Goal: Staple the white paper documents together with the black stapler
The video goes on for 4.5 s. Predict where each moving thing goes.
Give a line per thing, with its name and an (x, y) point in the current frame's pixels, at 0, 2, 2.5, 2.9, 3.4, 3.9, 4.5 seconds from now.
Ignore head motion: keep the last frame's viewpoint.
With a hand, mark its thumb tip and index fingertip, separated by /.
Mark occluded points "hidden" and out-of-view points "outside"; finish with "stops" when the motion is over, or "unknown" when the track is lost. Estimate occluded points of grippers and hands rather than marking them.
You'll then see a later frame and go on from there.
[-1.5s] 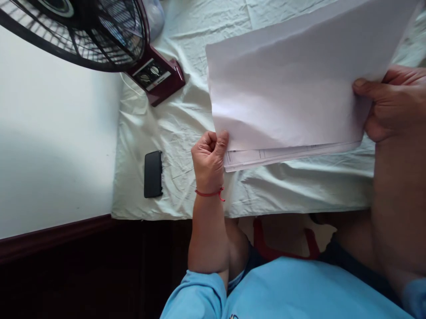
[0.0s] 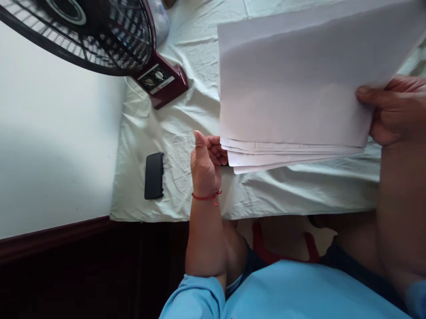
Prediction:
stack of white paper documents: (303, 84) (311, 112) (314, 103) (311, 105) (317, 101) (304, 117) (295, 118)
black stapler: hidden hidden (206, 161) (206, 161) (206, 161) (227, 158) (221, 158)
left hand: (195, 128)/(222, 146) (251, 156)/(235, 139) (251, 152)/(242, 157) (252, 157)/(240, 149) (245, 145)/(239, 157) (231, 144)/(232, 150) (230, 156)/(229, 154)
right hand: (345, 88)/(358, 80) (343, 123)/(369, 96) (339, 128)/(358, 104) (349, 124)/(368, 111) (346, 125)/(355, 113) (329, 133)/(330, 128) (321, 135)/(321, 130)

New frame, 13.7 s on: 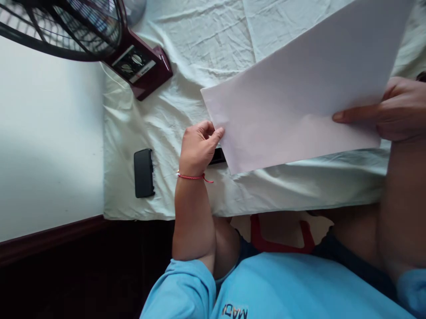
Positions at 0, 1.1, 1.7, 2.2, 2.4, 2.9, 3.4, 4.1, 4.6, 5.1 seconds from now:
stack of white paper documents: (303, 102) (298, 104) (294, 102) (303, 83) (310, 59) (293, 82) (291, 96) (289, 100) stops
black stapler: (216, 157) (212, 156) (215, 158) (206, 161) stops
left hand: (226, 129)/(216, 141) (224, 154)/(226, 149) (220, 156)/(219, 157) (213, 146)/(203, 136) (197, 133)/(177, 130) (187, 121)/(165, 108) (181, 131)/(162, 128) (180, 118)/(166, 111) (182, 136)/(160, 133) (190, 131)/(162, 122)
right hand: (329, 121)/(329, 110) (321, 122)/(322, 113) (317, 122)/(317, 114) (325, 105)/(331, 89) (333, 87)/(351, 65) (330, 106)/(339, 86) (326, 119)/(320, 102) (319, 122)/(317, 108) stops

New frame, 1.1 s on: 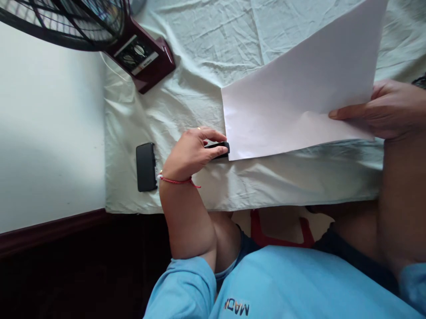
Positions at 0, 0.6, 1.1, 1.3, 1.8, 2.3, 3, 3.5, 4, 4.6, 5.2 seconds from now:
stack of white paper documents: (303, 99) (299, 98) (309, 78) (317, 53) (299, 76) (297, 91) (295, 95) (294, 94) (294, 93) (298, 79) (293, 84)
left hand: (228, 149)/(229, 144) (224, 151)/(222, 152) (217, 140)/(208, 130) (201, 127)/(182, 123) (193, 113)/(171, 100) (185, 124)/(167, 121) (185, 111)/(171, 103) (187, 129)/(165, 125) (194, 124)/(167, 114) (190, 133)/(169, 122) (201, 93)/(203, 122)
right hand: (325, 118)/(327, 110) (322, 117)/(322, 110) (330, 100)/(337, 85) (340, 82)/(359, 59) (337, 101)/(346, 81) (331, 115)/(326, 97) (324, 117)/(323, 103) (321, 117)/(320, 102) (321, 118)/(320, 102) (333, 103)/(341, 84) (336, 87)/(341, 81)

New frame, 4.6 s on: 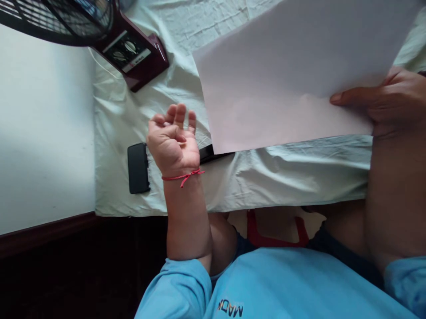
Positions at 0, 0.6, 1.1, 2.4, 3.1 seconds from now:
stack of white paper documents: (293, 80) (288, 85) (301, 57) (293, 57) (291, 66)
left hand: (183, 133)/(161, 122) (193, 93)/(196, 122) (211, 99)/(209, 119) (235, 131)/(226, 124) (208, 103)/(208, 112)
right hand: (327, 104)/(335, 86) (330, 88)/(334, 82) (345, 72)/(357, 59) (356, 64)/(362, 53) (345, 76)/(356, 68)

